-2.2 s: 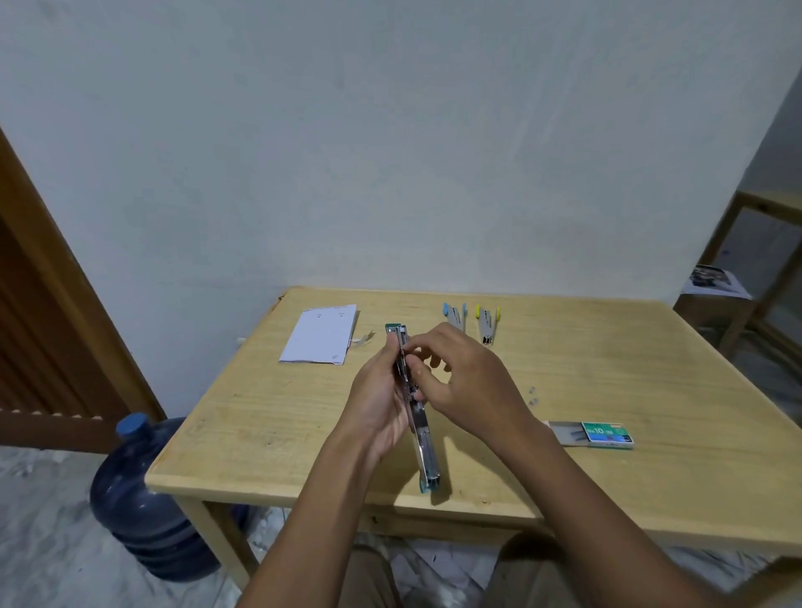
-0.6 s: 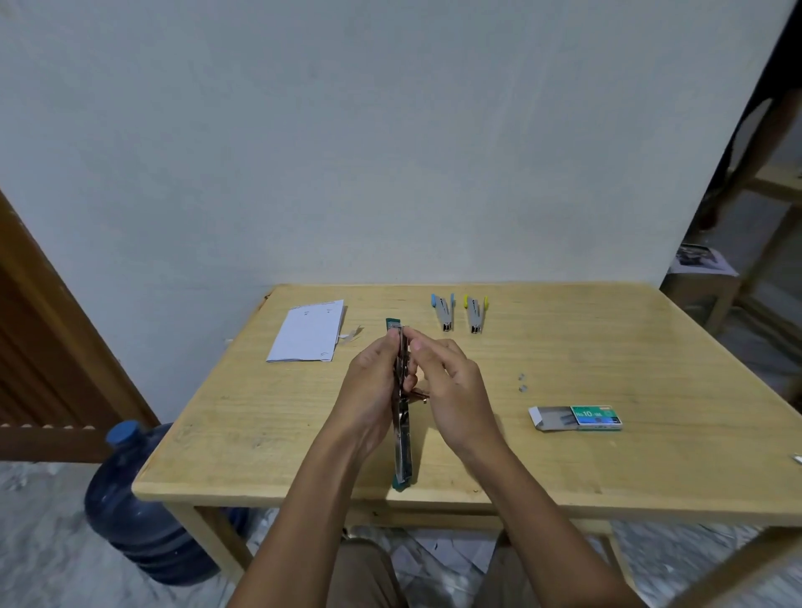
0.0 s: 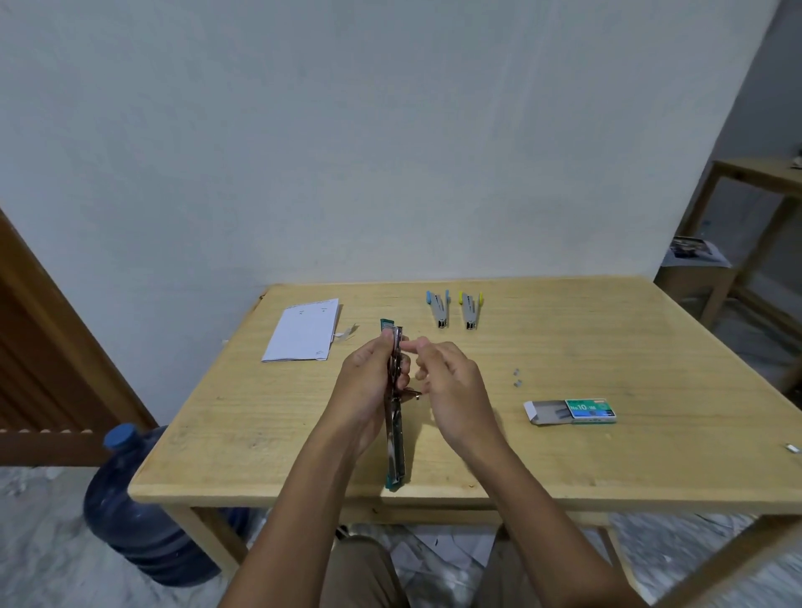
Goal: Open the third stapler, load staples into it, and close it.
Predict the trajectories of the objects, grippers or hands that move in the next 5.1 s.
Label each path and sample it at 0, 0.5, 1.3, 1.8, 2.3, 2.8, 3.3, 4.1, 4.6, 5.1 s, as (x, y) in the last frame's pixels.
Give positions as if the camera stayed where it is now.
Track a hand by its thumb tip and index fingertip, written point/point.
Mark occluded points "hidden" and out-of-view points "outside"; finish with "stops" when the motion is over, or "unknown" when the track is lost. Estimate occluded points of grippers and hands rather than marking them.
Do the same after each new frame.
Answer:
green and silver stapler: (393, 402) (426, 331) (427, 339) (398, 403) (409, 416) stops
strip of metal staples: (555, 411) (555, 411) (555, 411) hidden hidden hidden hidden hidden (432, 358) (414, 371)
left hand: (394, 328)/(418, 348) (436, 324)/(429, 341) (433, 334)/(429, 355) (401, 327)/(421, 343) (407, 351)/(428, 359) (411, 351)/(433, 360) stops
right hand: (420, 336)/(395, 351) (434, 352)/(413, 340) (446, 358)/(419, 346) (505, 339)/(482, 329) (518, 343)/(490, 343) (551, 408)/(557, 413) (567, 408)/(577, 424) (555, 406)/(558, 413) (432, 363)/(430, 358) (418, 372)/(413, 365)

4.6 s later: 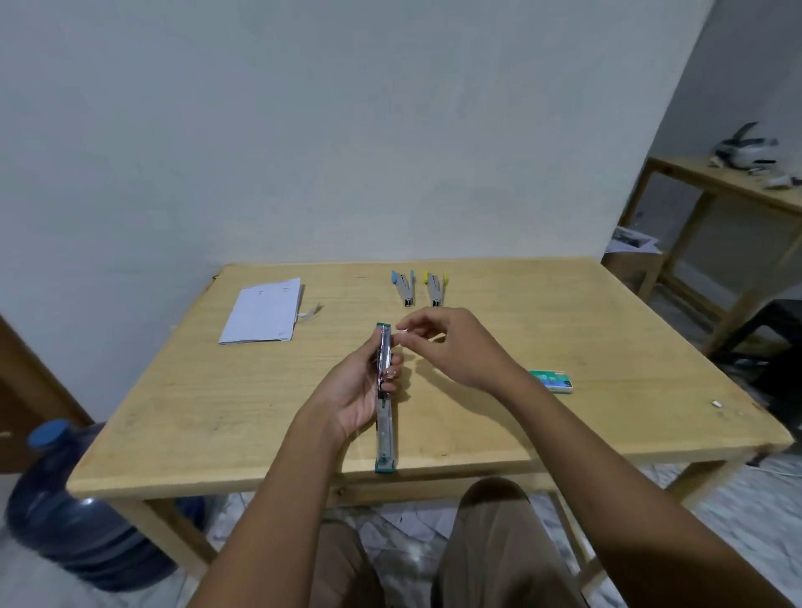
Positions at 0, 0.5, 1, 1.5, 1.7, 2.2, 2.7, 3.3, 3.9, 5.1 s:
green and silver stapler: (383, 396) (381, 396) (382, 395) (382, 395) (381, 395) (380, 396) (380, 396) (382, 397) (379, 393) (379, 364)
strip of metal staples: (402, 331) (384, 344) (384, 341) (379, 343) (376, 344) hidden hidden hidden hidden hidden
left hand: (386, 328)/(408, 340) (382, 328)/(403, 341) (383, 326)/(401, 348) (382, 329)/(402, 345) (381, 329)/(402, 347) (378, 332)/(403, 344) (377, 332)/(398, 347) (374, 335)/(399, 351) (363, 334)/(385, 343) (353, 315)/(408, 352)
right hand: (401, 337)/(398, 333) (387, 347)/(381, 340) (385, 343)/(384, 341) (379, 346)/(377, 343) (379, 346)/(373, 339) (390, 359)/(379, 355) (388, 342)/(384, 339) (385, 356)/(380, 350) (376, 387)/(372, 361) (381, 315)/(364, 343)

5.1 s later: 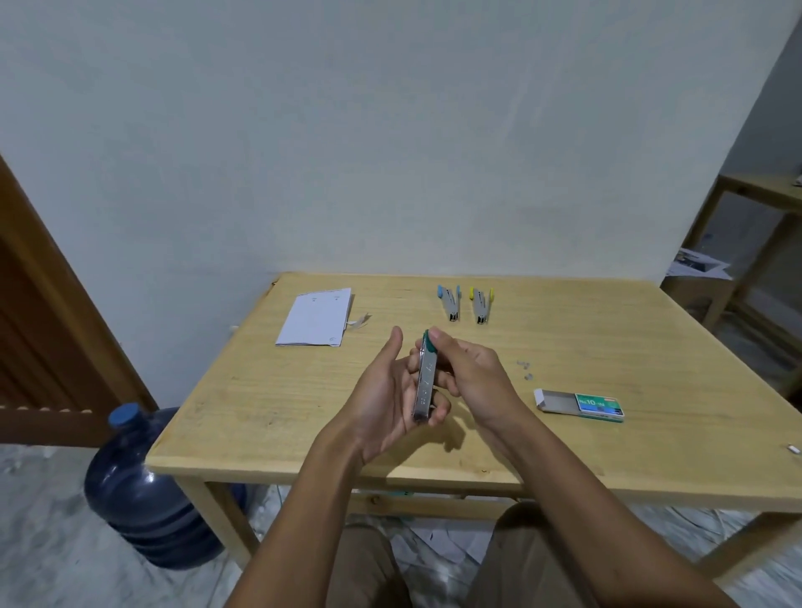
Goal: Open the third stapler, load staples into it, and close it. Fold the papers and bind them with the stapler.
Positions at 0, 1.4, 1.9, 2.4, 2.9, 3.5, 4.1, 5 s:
green and silver stapler: (426, 376) (443, 315) (448, 303) (433, 325) (447, 326) (437, 368) (438, 362) (462, 324)
white papers: (316, 317) (345, 287) (383, 308) (383, 304) (385, 304) (393, 301) (394, 303) (394, 329)
left hand: (404, 327)/(455, 366) (331, 300)/(336, 299) (360, 327)/(376, 318) (361, 293)/(375, 303) (390, 329)/(398, 333) (403, 332)/(411, 331) (404, 334)/(414, 333) (390, 326)/(396, 335)
right hand: (432, 329)/(413, 354) (412, 299)/(419, 320) (408, 300)/(415, 311) (396, 316)/(401, 323) (413, 316)/(422, 326) (418, 333)/(410, 355) (424, 325)/(405, 328) (429, 325)/(429, 331)

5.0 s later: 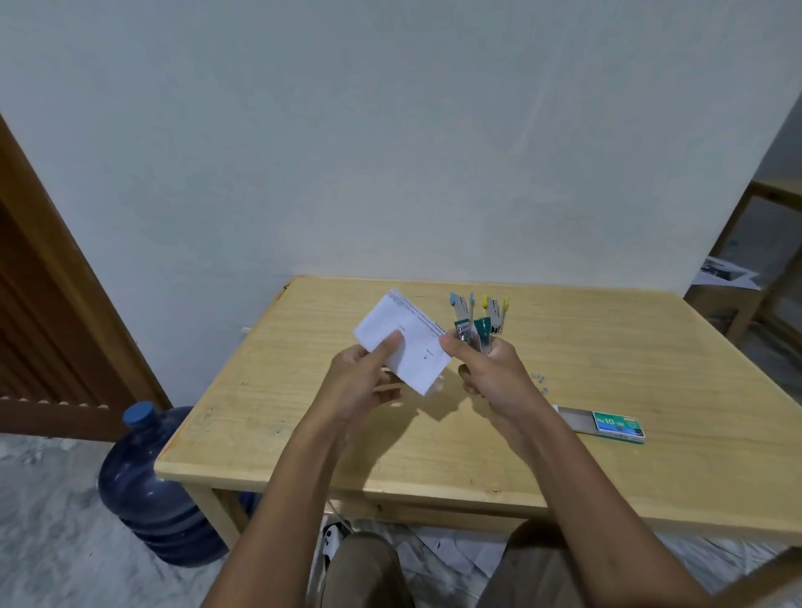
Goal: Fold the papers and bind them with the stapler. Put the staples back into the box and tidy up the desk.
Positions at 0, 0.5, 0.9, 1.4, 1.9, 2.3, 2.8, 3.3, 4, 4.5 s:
green and silver stapler: (475, 336) (470, 331) (453, 355) (430, 312) (421, 304) stops
white papers: (405, 341) (369, 342) (367, 338) (336, 318) stops
left hand: (401, 337)/(407, 345) (344, 341)/(346, 333) (366, 350)/(350, 344) (345, 329)/(337, 338) (342, 329)/(343, 337) (345, 329)/(343, 338) (453, 366)/(446, 362) (562, 415)/(555, 413) (565, 422)/(560, 408) (585, 424)/(584, 417)
right hand: (441, 337)/(441, 343) (449, 332)/(447, 334) (450, 364)/(451, 353) (430, 316)/(439, 316) (414, 319)/(428, 323) (418, 309)/(428, 300) (589, 407)/(594, 378) (600, 434)/(594, 406) (598, 432)/(591, 404) (595, 432)/(588, 403)

